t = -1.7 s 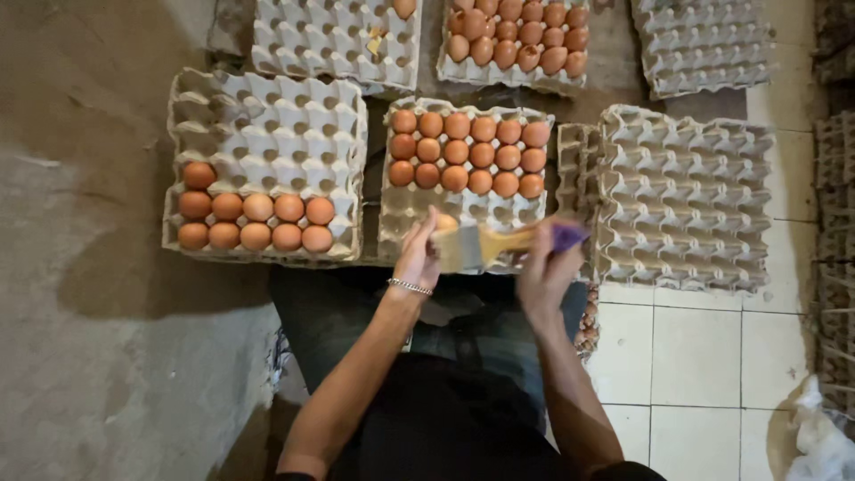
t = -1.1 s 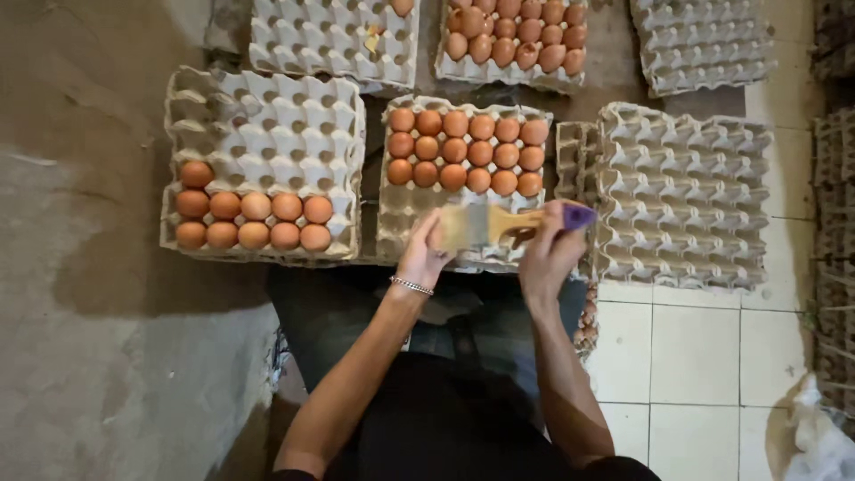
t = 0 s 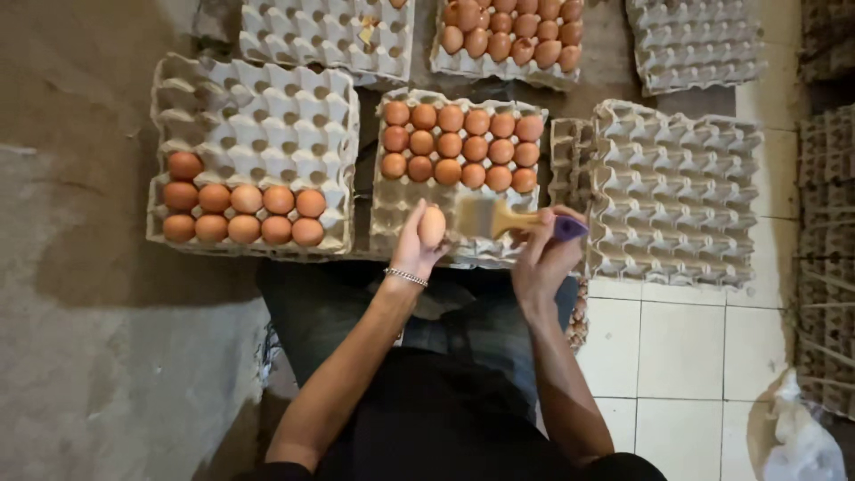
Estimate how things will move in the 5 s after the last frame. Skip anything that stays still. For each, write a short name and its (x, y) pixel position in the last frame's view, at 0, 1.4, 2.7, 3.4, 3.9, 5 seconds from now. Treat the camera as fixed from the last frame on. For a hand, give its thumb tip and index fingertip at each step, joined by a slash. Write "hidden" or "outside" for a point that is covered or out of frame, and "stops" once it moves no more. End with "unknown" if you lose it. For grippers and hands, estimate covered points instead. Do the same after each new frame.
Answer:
paintbrush with purple-tipped wooden handle: (516, 222) (514, 229) (483, 241) (470, 221) (480, 233) (443, 231)
light brown egg: (432, 226) (436, 224) (432, 219) (386, 215) (449, 219) (523, 180)
left hand: (425, 200)/(437, 209) (429, 199)/(440, 203) (430, 195)/(443, 203) (377, 198)/(390, 199) (471, 230)/(446, 192) (302, 206)/(289, 189)
right hand: (550, 218)/(541, 215) (552, 222)/(549, 219) (508, 226)/(508, 225) (501, 211)/(517, 216) (490, 228)/(503, 220) (459, 196)/(479, 179)

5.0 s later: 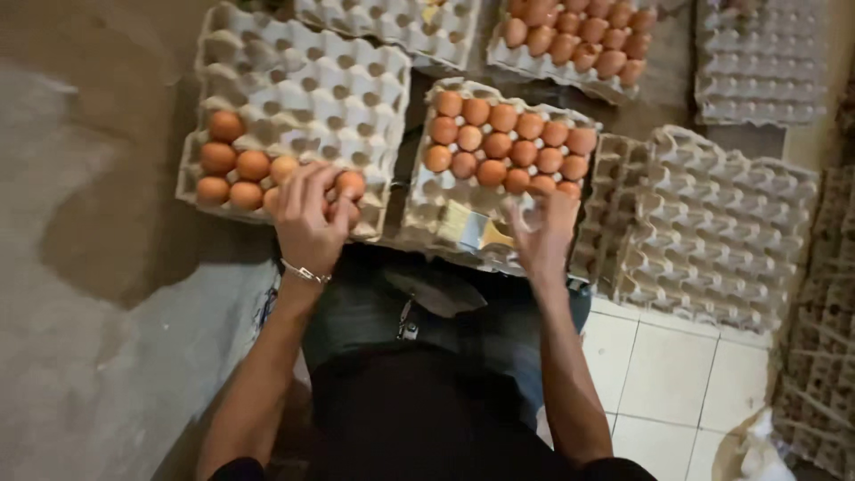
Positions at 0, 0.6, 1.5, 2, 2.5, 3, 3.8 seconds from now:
paintbrush with purple-tipped wooden handle: (490, 234) (490, 234) (490, 234) (506, 245) (539, 254) (520, 268) (540, 249)
light brown egg: (565, 195) (560, 220) stops
brown egg: (226, 126) (226, 126) (413, 198) (447, 214) (458, 209) (453, 221) (452, 222)
left hand: (349, 191)/(340, 172) (325, 200)/(311, 191) (398, 187)/(412, 181) (446, 204)/(448, 203) (459, 200)/(466, 199) (462, 207)/(471, 207) (465, 218)/(464, 202)
right hand: (506, 205)/(531, 191) (227, 146)/(231, 120) (430, 221)/(428, 192) (520, 264)/(528, 248) (544, 246)/(549, 244) (527, 261)/(536, 262) (566, 248)/(570, 248)

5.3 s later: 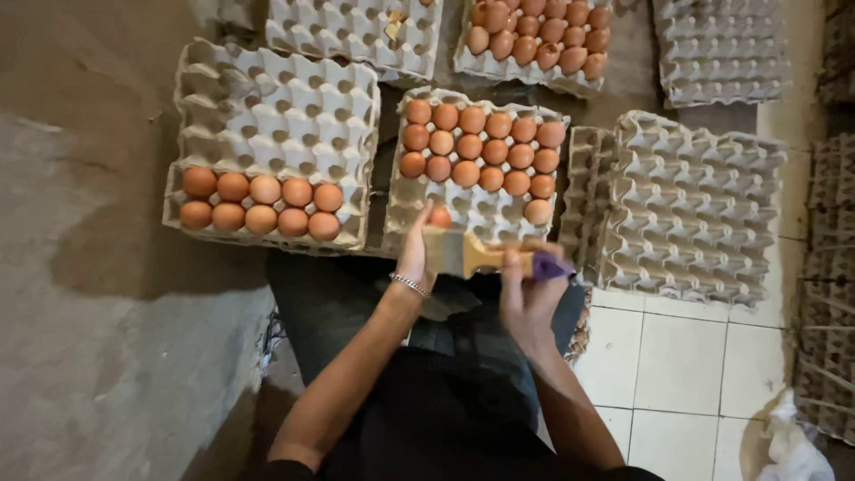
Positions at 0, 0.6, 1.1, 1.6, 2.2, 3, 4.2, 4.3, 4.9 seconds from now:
paintbrush with purple-tipped wooden handle: (492, 258) (497, 243) (489, 260) (513, 239) (512, 251) (501, 257) (497, 251) (522, 231) (511, 251)
brown egg: (438, 219) (440, 220) (440, 228) (442, 236) (442, 231) (443, 223) (441, 229) stops
left hand: (440, 195)/(450, 206) (436, 205)/(447, 211) (437, 209)/(446, 216) stops
right hand: (496, 251)/(506, 250) (499, 238)/(507, 232) (486, 252)/(498, 251) (523, 235)/(529, 234) (517, 242)/(523, 238) (501, 247)/(510, 247) (511, 242)/(519, 240) (544, 227)/(550, 224) (518, 239)/(521, 236)

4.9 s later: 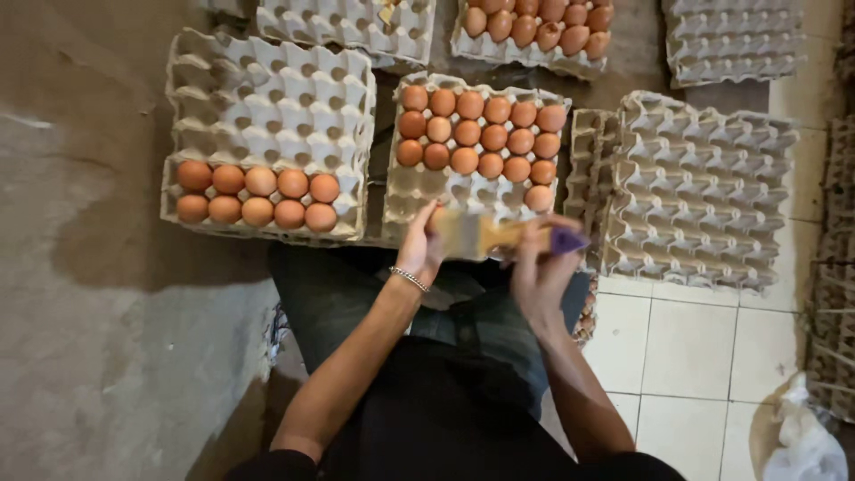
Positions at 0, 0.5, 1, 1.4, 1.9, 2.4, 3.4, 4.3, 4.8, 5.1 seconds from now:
paintbrush with purple-tipped wooden handle: (505, 237) (516, 221) (495, 237) (510, 231) (509, 232) (486, 242) (518, 212) (448, 218) stops
brown egg: (438, 222) (433, 217) (440, 218) (434, 226) (429, 232) (431, 223) (409, 226) (487, 218) (514, 193) (512, 193)
left hand: (437, 199)/(443, 205) (431, 202)/(438, 209) (438, 193)/(453, 202) (435, 200)/(446, 208) (413, 204)/(438, 220) (422, 200)/(442, 211) (391, 195)/(419, 211) (506, 222)/(499, 206) (482, 240)/(480, 195) (481, 242)/(478, 196)
right hand: (513, 224)/(517, 221) (547, 213)/(553, 209) (522, 228)/(526, 226) (518, 222)/(524, 217) (511, 223)/(518, 224) (502, 235)/(511, 233) (543, 208)/(554, 208) (505, 220)/(484, 223) (508, 205)/(525, 182) (505, 205)/(521, 183)

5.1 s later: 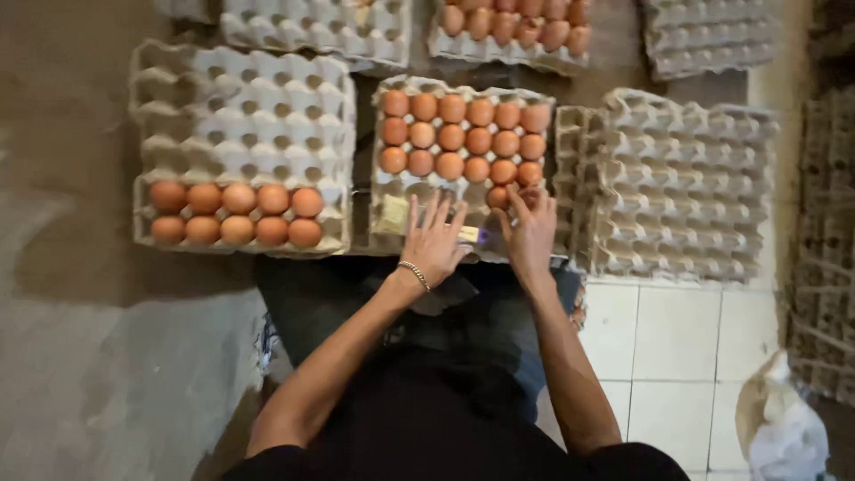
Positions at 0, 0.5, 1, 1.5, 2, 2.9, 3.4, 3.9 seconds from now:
paintbrush with purple-tipped wooden handle: (433, 226) (433, 226) (433, 226) (433, 226) (451, 224) (498, 215) (482, 238) (473, 247)
brown egg: (306, 202) (306, 202) (300, 201) (397, 219) (405, 217) (422, 213) stops
left hand: (471, 250)/(466, 203) (304, 231)/(270, 204) (316, 230)/(262, 201) (416, 239)/(392, 195) (402, 203)/(406, 198) (416, 194)/(426, 183) (412, 196)/(427, 197) (409, 197)/(429, 203)
right hand: (493, 212)/(508, 189) (327, 218)/(322, 190) (298, 207)/(294, 189) (402, 213)/(404, 205) (470, 246)/(475, 223) (533, 208)/(528, 201) (506, 224)/(513, 223) (498, 240)/(502, 233)

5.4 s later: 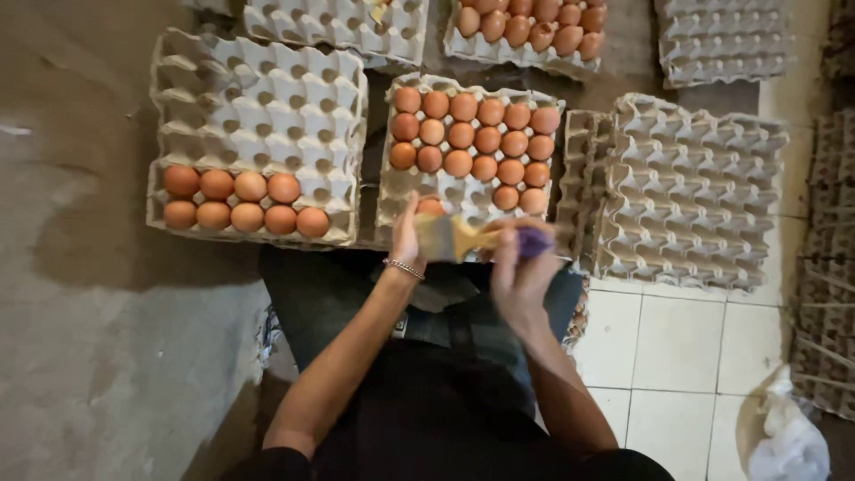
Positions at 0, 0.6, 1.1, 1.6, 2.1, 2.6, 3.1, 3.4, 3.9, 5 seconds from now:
paintbrush with purple-tipped wooden handle: (478, 239) (474, 251) (503, 219) (500, 221) (485, 230) (478, 254) (495, 236) (491, 239) (527, 210) (497, 227)
right hand: (500, 231)/(504, 225) (498, 240)/(502, 237) (527, 215)/(528, 214) (533, 210)/(534, 203) (515, 227)/(521, 220) (495, 247)/(503, 245) (519, 229)/(520, 227) (514, 229)/(520, 225) (553, 210)/(554, 203) (529, 222)/(532, 217)

